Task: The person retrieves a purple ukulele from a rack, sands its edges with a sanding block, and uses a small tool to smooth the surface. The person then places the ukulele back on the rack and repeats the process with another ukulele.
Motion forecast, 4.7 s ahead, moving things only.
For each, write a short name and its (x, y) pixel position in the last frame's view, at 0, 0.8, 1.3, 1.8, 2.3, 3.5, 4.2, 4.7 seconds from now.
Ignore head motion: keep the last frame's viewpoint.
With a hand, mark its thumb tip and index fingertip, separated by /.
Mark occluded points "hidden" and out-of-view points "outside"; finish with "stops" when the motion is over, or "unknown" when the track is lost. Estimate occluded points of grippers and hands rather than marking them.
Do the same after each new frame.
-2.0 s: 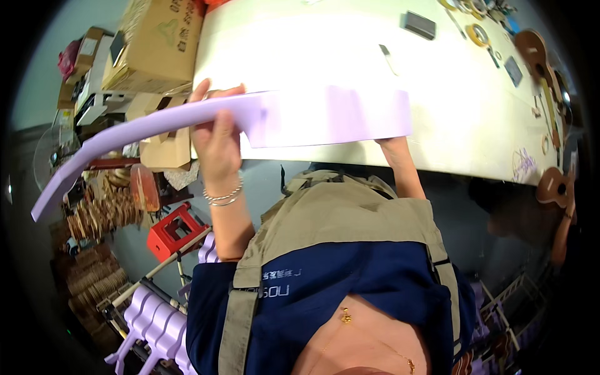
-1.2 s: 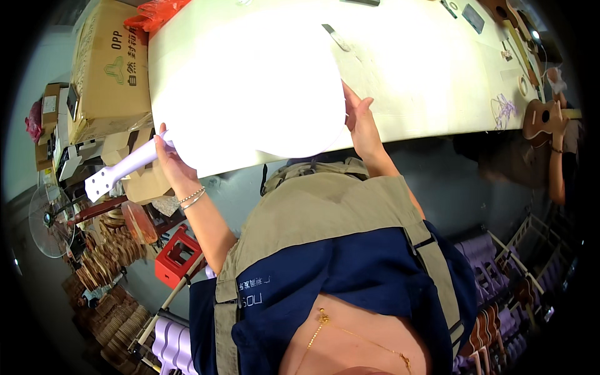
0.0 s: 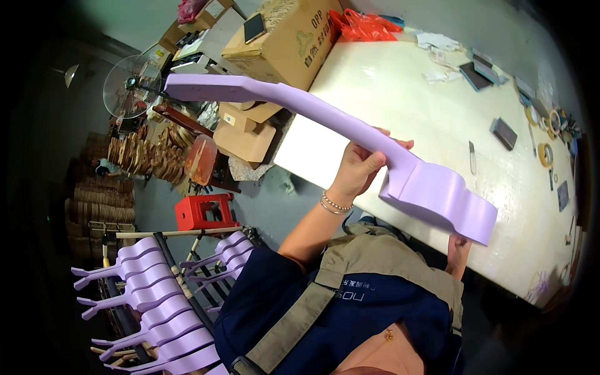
purple ukulele: (417, 186) (430, 177) (364, 141) (429, 149) (443, 169) (439, 174) (437, 182) (463, 159)
strip of purple masking tape: hidden hidden hidden hidden (469, 92) (474, 99) (489, 117) (413, 192)
left hand: (381, 156)/(390, 131) (378, 137)/(388, 110) (366, 92)/(360, 86) (424, 98)/(410, 71) (490, 89)/(477, 64) (466, 84)/(470, 75) (459, 101)/(455, 100) (366, 221)/(350, 227)
right hand: (457, 242)/(464, 220) (474, 220)/(454, 210) (467, 208)/(435, 202) (417, 172)/(442, 119) (435, 132)/(457, 105) (430, 138)/(451, 107) (437, 138)/(454, 107) (508, 105)/(491, 80)

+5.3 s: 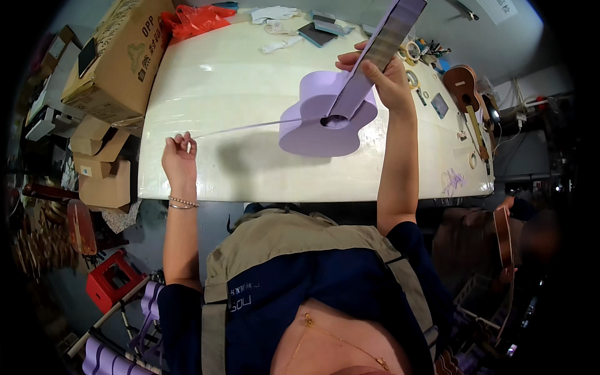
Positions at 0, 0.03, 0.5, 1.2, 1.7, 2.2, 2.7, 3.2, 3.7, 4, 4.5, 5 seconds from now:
purple ukulele: (326, 103) (327, 104) (334, 108) (331, 101) (302, 161) (295, 175) (299, 178) (301, 174) stops
strip of purple masking tape: (248, 127) (244, 123) (177, 49) (105, 259) (178, 192) stops
scraper blade with taped handle: (328, 108) (328, 108) (328, 108) (328, 108) (328, 108) (328, 108) (324, 111) (307, 115) (299, 149) hidden hidden hidden
left hand: (167, 138)/(175, 140) (162, 132)/(170, 135) (34, 123)/(37, 121) (79, 270)/(76, 267) (185, 184)/(179, 179) (251, 141)/(245, 145) (287, 152)/(268, 139) (275, 142)/(267, 143) stops
right hand: (363, 62)/(356, 46) (365, 64)/(357, 47) (383, 86)/(370, 67) (352, 71)/(396, 58) (271, 139)/(266, 120) (286, 124)/(289, 120) (320, 110)/(321, 107) (307, 119)/(297, 111) (306, 141)/(299, 139) stops

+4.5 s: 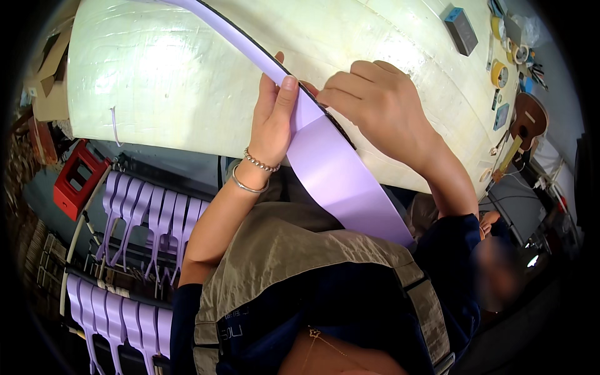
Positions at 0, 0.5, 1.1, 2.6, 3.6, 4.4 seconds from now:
scraper blade with taped handle: hidden hidden hidden (340, 74) (369, 111) (380, 16)
grey and blue sanding block: (461, 31) (461, 31) (461, 31) (461, 31) (461, 31) (450, 35)
left hand: (292, 75)/(281, 59) (290, 75)/(282, 59) (291, 75)/(283, 59) (264, 78)/(290, 57) (261, 75)/(282, 55) (229, 19)/(241, 14)
right hand: (343, 102)/(333, 94) (347, 105)/(339, 99) (355, 113)/(343, 105) (320, 76)/(311, 72) (348, 113)/(340, 105) (442, 38)/(457, 18)

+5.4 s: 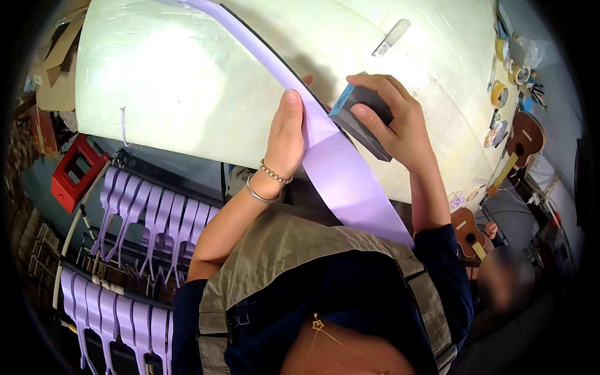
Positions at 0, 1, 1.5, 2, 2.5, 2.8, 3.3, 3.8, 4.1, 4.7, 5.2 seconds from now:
purple ukulele: (336, 161) (336, 166) (335, 166) (331, 166) (364, 156) outside (215, 12) (243, 45) (253, 49) (250, 51) (256, 44)
grey and blue sanding block: (361, 120) (274, 30) (309, 67) (355, 121) (454, 23) (506, 126) (382, 145) (373, 140) (370, 134) (316, 54) (306, 43)
left hand: (289, 90)/(311, 83) (295, 95)/(319, 84) (294, 93)/(319, 85) (287, 92)/(312, 82) (405, 82)/(343, 1) (487, 45)/(514, 48) (291, 51)/(323, 44) outside outside outside outside
right hand: (354, 104)/(355, 80) outside (295, 44)/(306, 31) (344, 99)/(346, 81) (473, 4)/outside (532, 122)/(514, 92) (384, 134)/(385, 115) (370, 136)/(374, 114) (361, 131)/(369, 109) (302, 34)/(317, 17) (299, 34)/(314, 19)

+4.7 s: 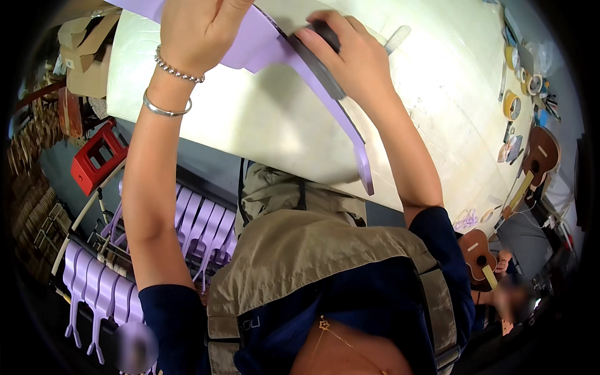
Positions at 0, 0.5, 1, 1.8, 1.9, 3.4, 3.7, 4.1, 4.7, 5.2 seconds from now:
purple ukulele: (248, 45) (251, 38) (242, 39) (246, 45) (245, 47) (247, 47) (244, 44) (242, 42) (238, 37) (235, 37)
scraper blade with taped handle: (396, 40) (396, 40) (396, 40) (340, 32) (335, 27) (342, 44) (350, 59) (353, 64) (387, 58) (387, 58)
grey and blue sanding block: (319, 56) (312, 48) (441, 108) stops
right hand: (301, 36)/(318, 23) (299, 36)/(316, 26) (409, 60)/(415, 54) (313, 37)/(308, 33) (309, 33)/(305, 31) (313, 50)/(312, 46) (320, 65)/(321, 59) (324, 67)/(325, 62) (390, 74)/(406, 52) (409, 78)/(409, 66)

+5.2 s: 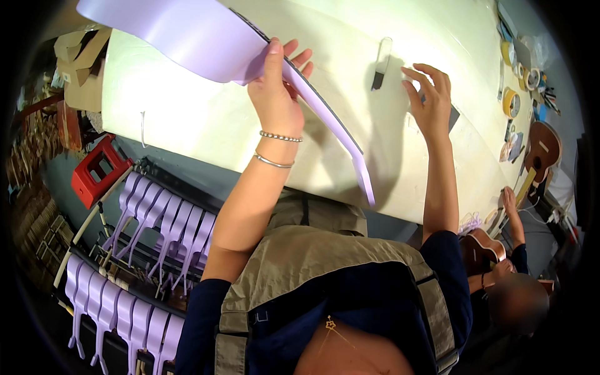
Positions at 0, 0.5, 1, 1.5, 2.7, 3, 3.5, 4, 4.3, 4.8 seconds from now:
purple ukulele: (225, 49) (226, 48) (224, 42) (339, 66) (321, 373) (314, 363) (303, 361) stops
left hand: (276, 45)/(281, 43) (344, 132)/(337, 109) (310, 89)/(310, 74) (380, 174)/(393, 171) (341, 285)/(335, 286) (351, 281)/(346, 281) (364, 285)/(360, 283) (363, 284)/(359, 284) (366, 285)/(362, 284) (358, 285)/(353, 285)
right hand: (407, 83)/(406, 71) (423, 129)/(427, 120) (344, 174)/(354, 143) (272, 241)/(314, 214) outside outside outside outside outside outside

